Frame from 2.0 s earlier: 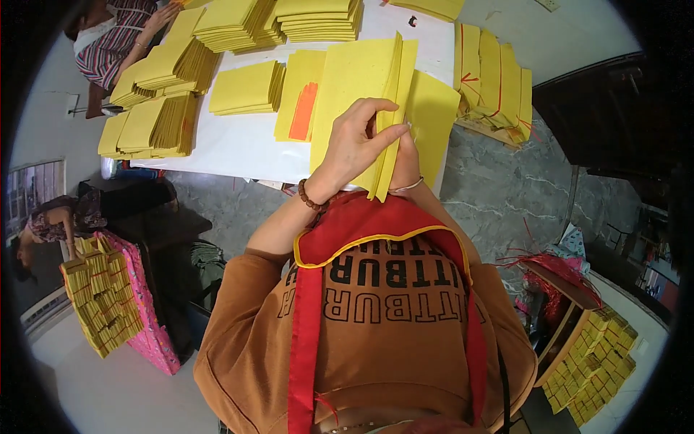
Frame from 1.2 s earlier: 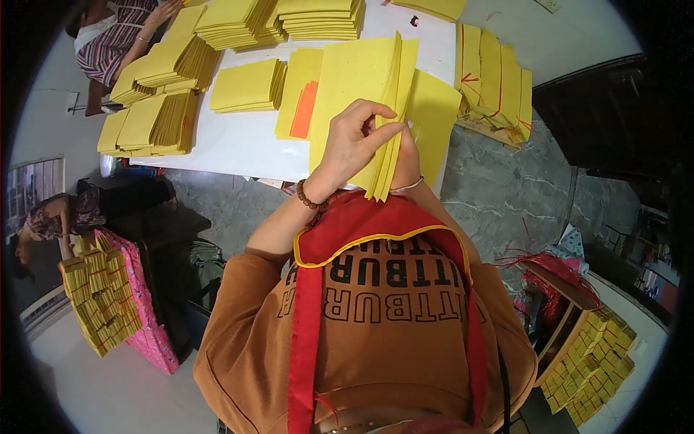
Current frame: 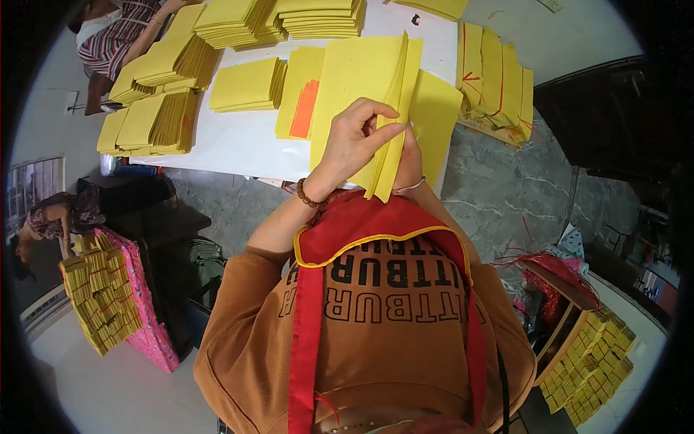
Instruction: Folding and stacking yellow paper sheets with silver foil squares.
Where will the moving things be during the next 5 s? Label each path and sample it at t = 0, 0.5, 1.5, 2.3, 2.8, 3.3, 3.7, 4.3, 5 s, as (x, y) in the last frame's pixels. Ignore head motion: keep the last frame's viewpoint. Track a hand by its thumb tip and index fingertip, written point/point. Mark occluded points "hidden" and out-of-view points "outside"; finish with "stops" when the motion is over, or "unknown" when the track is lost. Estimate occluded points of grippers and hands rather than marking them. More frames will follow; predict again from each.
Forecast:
left hand: (397, 128)/(391, 119) (390, 126)/(389, 122) (387, 123)/(388, 125) (391, 129)/(388, 125) (377, 121)/(377, 122) (383, 125)/(386, 121) (376, 125)/(374, 122) (384, 130)/(382, 119) (384, 131)/(380, 121)
right hand: (407, 115)/(376, 109) (405, 114)/(373, 109) (402, 126)/(370, 120) (402, 126)/(369, 120) (406, 127)/(377, 118) (399, 127)/(372, 119) (402, 117)/(377, 109) (392, 119)/(370, 111) (396, 117)/(372, 109)

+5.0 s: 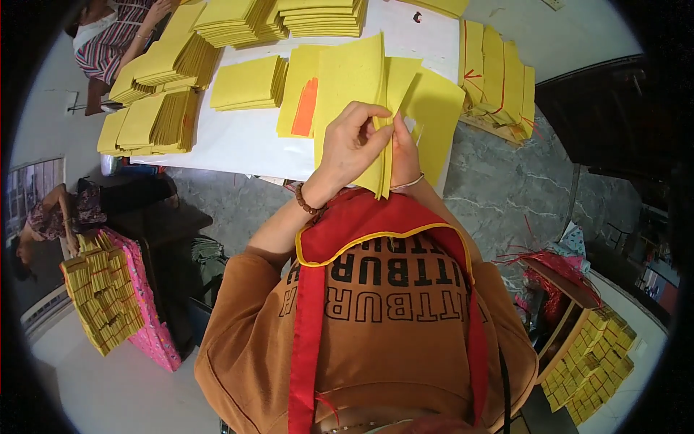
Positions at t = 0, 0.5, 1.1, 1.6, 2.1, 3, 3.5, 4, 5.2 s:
bunch of yellow sheets with silver foil squares: (363, 105) (322, 92) (357, 114) (337, 111) (348, 114) (502, 88) (472, 113) (408, 60) (417, 90)
left hand: (386, 129)/(383, 119) (334, 101)/(328, 83) (318, 95)/(330, 87) (288, 96)/(306, 81) (308, 103)/(321, 89) (351, 107)/(356, 102) (387, 97)/(401, 100) (398, 107)/(408, 89) (419, 154)/(417, 120)
right hand: (399, 114)/(374, 107) (327, 136)/(331, 87) (397, 111)/(389, 92) (432, 105)/(401, 89) (408, 103)/(368, 102) (516, 115)/(504, 95) (500, 145)/(491, 125) (469, 117)/(477, 102) (439, 117)/(418, 111)

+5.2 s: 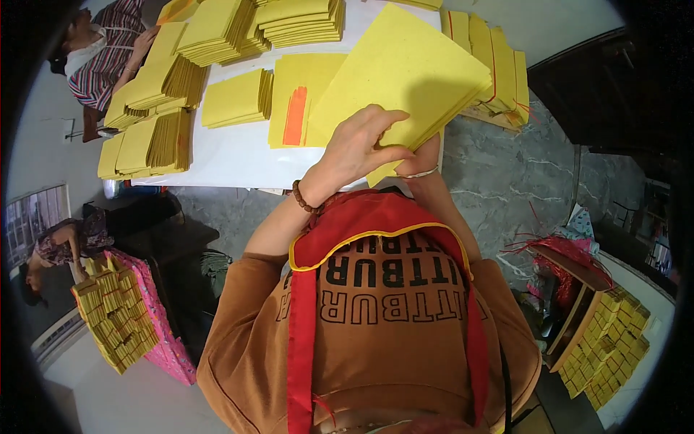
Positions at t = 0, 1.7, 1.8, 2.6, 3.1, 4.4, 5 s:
bunch of yellow sheets with silver foil squares: (399, 89) (370, 65) (370, 64) (361, 86) (358, 94) (392, 107) (391, 112)
left hand: (407, 154)/(402, 119) (382, 110)/(384, 91) (382, 107)/(382, 89) (339, 91)/(337, 88) (285, 82)/(291, 71) (351, 103)/(348, 67) (349, 106)/(345, 80)
right hand: (425, 113)/(402, 110) (395, 90)/(376, 86) (395, 91)/(374, 89) (394, 94)/(376, 79) (422, 113)/(413, 93) (426, 115)/(412, 105) (432, 117)/(416, 106)

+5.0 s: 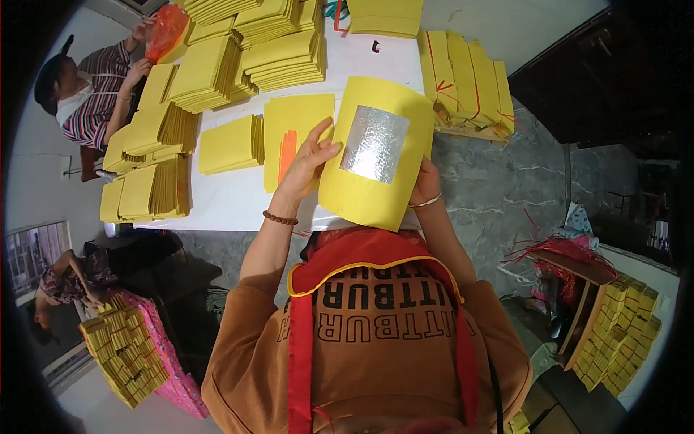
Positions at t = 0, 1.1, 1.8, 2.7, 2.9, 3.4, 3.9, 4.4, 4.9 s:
bunch of yellow sheets with silver foil squares: (376, 150) (479, 188) (470, 182) (485, 184) (486, 185) (471, 178) (456, 168) (450, 166) (423, 150)
yellow sheet with small silver foil patch: (398, 154) (398, 154) (379, 154) (387, 151) (382, 149) (390, 116) (435, 138) hidden hidden
left hand: (337, 149)/(331, 122) (365, 157)/(351, 135) (368, 154)/(355, 129) (386, 142)/(375, 122) (382, 139)/(383, 121) (364, 124)/(362, 108) (420, 169)/(427, 147) (434, 183)/(450, 160) (437, 192)/(448, 163)
right hand: (417, 149)/(401, 140) (478, 168)/(460, 148) (469, 166)/(456, 149) (471, 156)/(464, 155) (478, 158)/(465, 143) (473, 154)/(456, 135) unknown

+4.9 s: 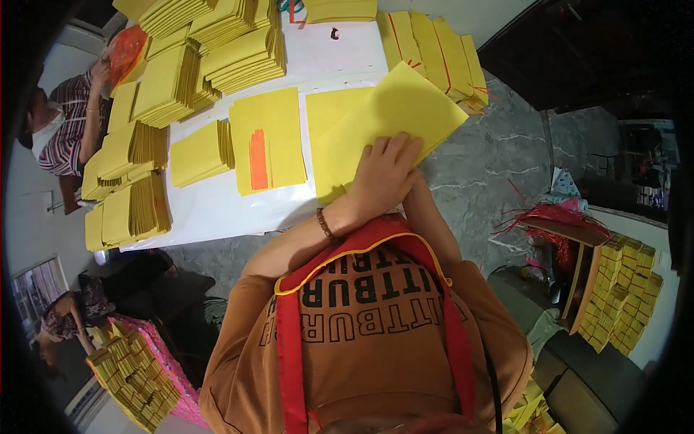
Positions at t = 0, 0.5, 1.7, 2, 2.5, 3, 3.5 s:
bunch of yellow sheets with silver foil squares: (393, 132) (394, 111) (364, 135) (379, 135) (380, 132) (358, 100) (363, 127)
left hand: (412, 174)/(420, 142) (364, 133)/(372, 112) (332, 166)/(325, 140) (339, 160)/(338, 146) (338, 144)/(337, 132) (330, 133)/(326, 115) (318, 142)/(334, 123)

